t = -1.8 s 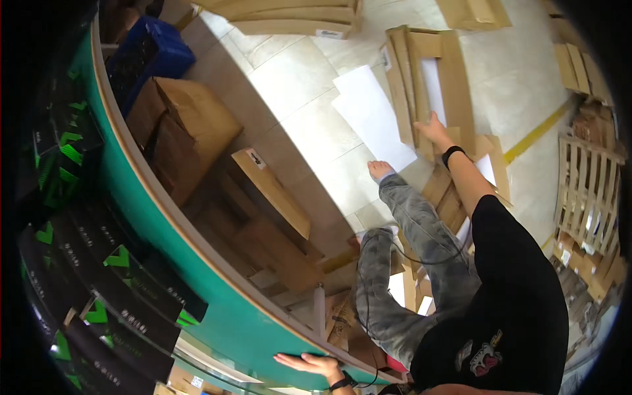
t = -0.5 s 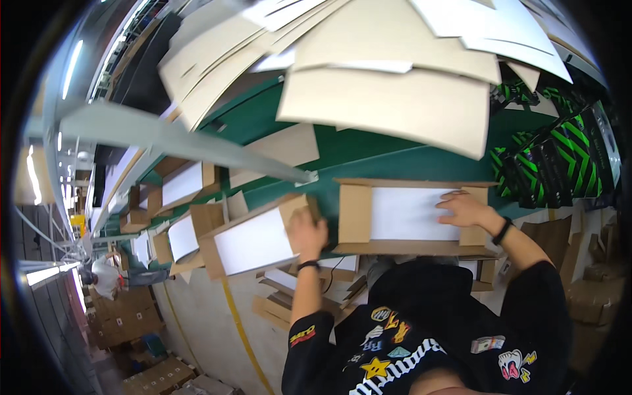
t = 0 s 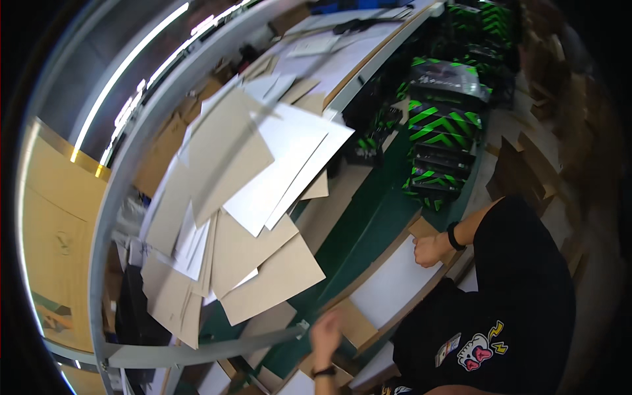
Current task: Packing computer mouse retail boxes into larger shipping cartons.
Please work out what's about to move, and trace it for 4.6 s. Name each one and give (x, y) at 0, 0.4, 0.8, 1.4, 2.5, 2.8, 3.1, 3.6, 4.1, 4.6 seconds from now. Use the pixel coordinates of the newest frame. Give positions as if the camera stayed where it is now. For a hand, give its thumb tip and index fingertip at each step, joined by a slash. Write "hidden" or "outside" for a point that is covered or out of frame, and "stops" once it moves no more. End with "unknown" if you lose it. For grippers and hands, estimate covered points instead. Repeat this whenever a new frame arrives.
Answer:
brown shipping carton: (387, 286) (399, 286) (387, 300) (393, 273) (379, 286) (387, 286) (397, 290) (386, 303) (375, 279) (375, 279)
black and green mouse box: hidden hidden hidden hidden (353, 164) (353, 164) (353, 164) (348, 178) (341, 208) (350, 209)
black and green mouse box: hidden hidden hidden hidden hidden hidden hidden (313, 177) (313, 177) (300, 188)
left hand: (339, 319)/(338, 313) (362, 325)/(354, 320) (341, 328)/(333, 329) (334, 308)/(328, 310) (363, 265)/(343, 251) (368, 258)/(354, 258) (370, 265)/(361, 272) (367, 262)/(365, 259) (334, 214)/(327, 219) (295, 188)/(279, 191)
right hand: (426, 263)/(428, 259) (451, 260)/(452, 234) (438, 270)/(441, 261) (416, 298)/(415, 283) (403, 316)/(406, 311) (405, 314)/(407, 312) (411, 309)/(408, 306) (359, 193)/(359, 177) (353, 206)/(361, 194) (363, 210)/(370, 203)

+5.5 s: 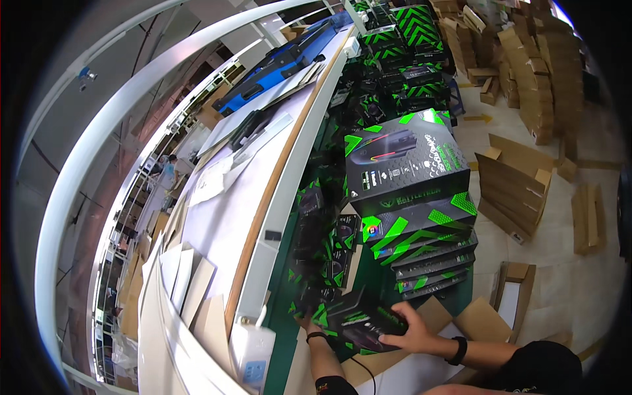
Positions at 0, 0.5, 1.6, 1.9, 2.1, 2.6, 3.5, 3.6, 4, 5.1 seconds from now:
black and green mouse box: (365, 318) outside outside outside outside outside outside outside outside outside
black and green mouse box: hidden hidden hidden (315, 281) (303, 271) (317, 294) (398, 388) (410, 392) outside outside
left hand: (309, 303)/(301, 302) outside outside/(309, 388) (305, 293)/(305, 288) (297, 297)/(303, 290) (287, 317)/(289, 311) outside outside outside (278, 354)/(284, 346)
right hand: (382, 339)/(390, 315) outside/(399, 385) (329, 335)/(335, 332) (320, 269)/(333, 271) (307, 288)/(315, 297) (311, 301)/(317, 282) (390, 371)/(391, 359) (391, 374)/(397, 367) (385, 370)/(389, 364) (322, 321)/(332, 281)

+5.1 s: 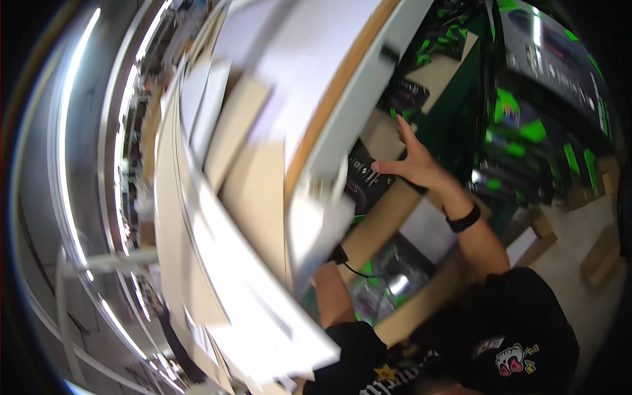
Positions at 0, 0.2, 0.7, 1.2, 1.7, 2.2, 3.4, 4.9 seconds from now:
black and green mouse box: (363, 178) (392, 270) (404, 269) (412, 272) (407, 274) (405, 274) (404, 268) (429, 268)
left hand: (311, 200)/(317, 189) (360, 273)/(360, 262) (414, 318)/(402, 313) (409, 271)/(399, 268) (402, 272)/(393, 273) (400, 275)/(392, 278) (395, 268)/(383, 268) (423, 256)/(411, 252)
right hand: (375, 173)/(394, 128) (424, 260)/(411, 212) (435, 237)/(429, 218) (434, 246)/(442, 226) (442, 230)/(449, 222) (439, 234)/(439, 229) (428, 226)/(428, 224) (460, 242)/(461, 231)

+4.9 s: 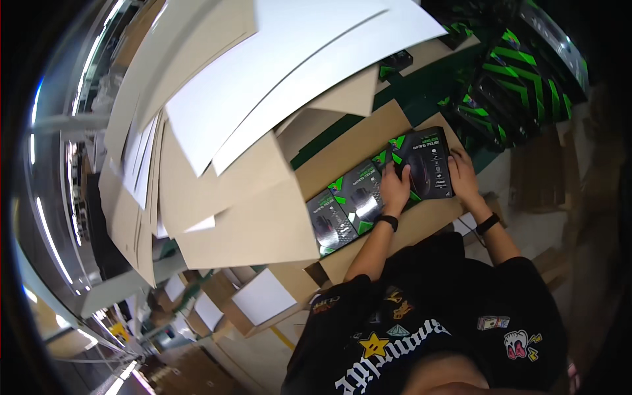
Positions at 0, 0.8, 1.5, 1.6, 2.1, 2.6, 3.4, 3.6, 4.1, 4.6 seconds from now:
brown shipping carton: (380, 197) (380, 197) (380, 197) (380, 197) (368, 194) (383, 207) (237, 150) stops
brown shipping carton: hidden hidden hidden hidden hidden hidden (486, 220) (486, 220) (489, 234) (527, 264)
black and green mouse box: (422, 166) (412, 167) (399, 182) (399, 182) hidden hidden hidden hidden hidden hidden
white paper sheet: hidden hidden (376, 206) (370, 183) (382, 179) (224, 163) stops
white liner sheet: hidden hidden hidden hidden hidden hidden (481, 222) (481, 222) (484, 244) (517, 272)
left hand: (407, 166)/(393, 162) (298, 117)/(291, 113) (336, 204)/(345, 193) (334, 194)/(333, 181) (310, 219)/(281, 226) (316, 221)/(312, 220) (371, 222)/(368, 210) (393, 214)/(390, 196) (402, 186)/(388, 164) (410, 185)/(405, 166)
right hand: (449, 161)/(448, 156) (445, 174)/(448, 159) (429, 189)/(426, 144) (409, 176)/(415, 147) (448, 146)/(460, 132) (457, 156)/(450, 143) (337, 185)/(335, 176) (462, 214)/(464, 215) (473, 233)/(473, 233) (502, 283)/(505, 285)

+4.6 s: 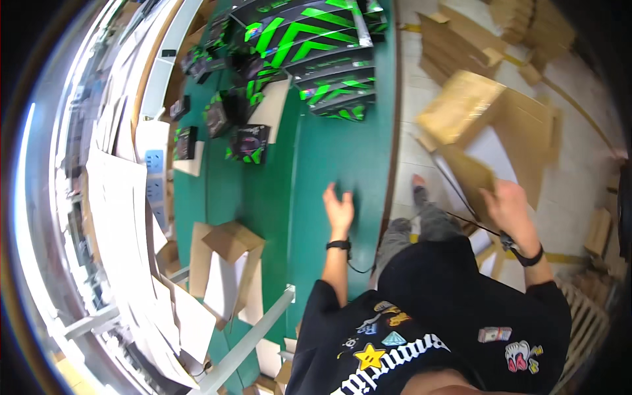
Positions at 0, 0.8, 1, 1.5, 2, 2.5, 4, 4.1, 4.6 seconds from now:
brown shipping carton: (489, 148) (328, 249) (329, 226) (347, 235) (332, 265) (331, 290) (327, 217) (328, 220) (338, 217)
white liner sheet: (489, 163) (339, 193) (329, 188) (337, 187) (333, 247) (339, 276) (325, 216) stops
left hand: (347, 194)/(331, 185) (345, 256)/(341, 242) (346, 242)/(322, 236) (334, 283)/(309, 292) (325, 317)/(309, 319) (319, 316)/(311, 319) (321, 286)/(292, 289) (316, 281)/(301, 288) (318, 274)/(317, 278)
right hand: (484, 187)/(490, 186) (354, 293)/(345, 285) (344, 178)/(335, 152) (328, 144)/(327, 141) (331, 227)/(327, 221) (317, 231)/(311, 233) (362, 158)/(357, 150) (359, 162)/(354, 150) (389, 238)/(365, 222)

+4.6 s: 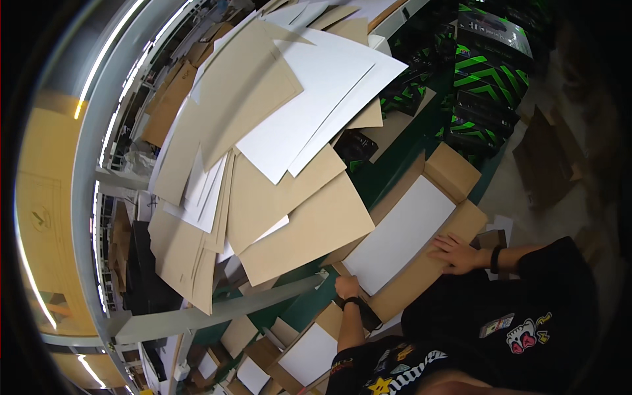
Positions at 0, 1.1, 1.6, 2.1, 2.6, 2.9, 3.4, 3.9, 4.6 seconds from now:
brown shipping carton: (407, 235) (409, 199) (409, 199) (409, 199) (409, 199) (409, 199) (409, 199) (403, 223) (420, 223)
black and green mouse box: (355, 148) (355, 148) (348, 156) (372, 120) (391, 111) (386, 111) (400, 220) (381, 245) (377, 267)
left hand: (353, 276)/(349, 280) (385, 202)/(383, 196) (345, 169)/(343, 177) (302, 129)/(295, 133) (322, 116)/(316, 119) (329, 133)/(322, 128) (348, 240)/(333, 236) (362, 281)/(348, 273) (356, 290)/(350, 282)
right hand: (443, 274)/(431, 251) (420, 238)/(412, 231) (350, 152)/(361, 152) (388, 134)/(389, 121) (408, 120)/(403, 107) (406, 119)/(395, 104) (422, 205)/(410, 199) (386, 223)/(384, 222) (364, 252)/(373, 243)

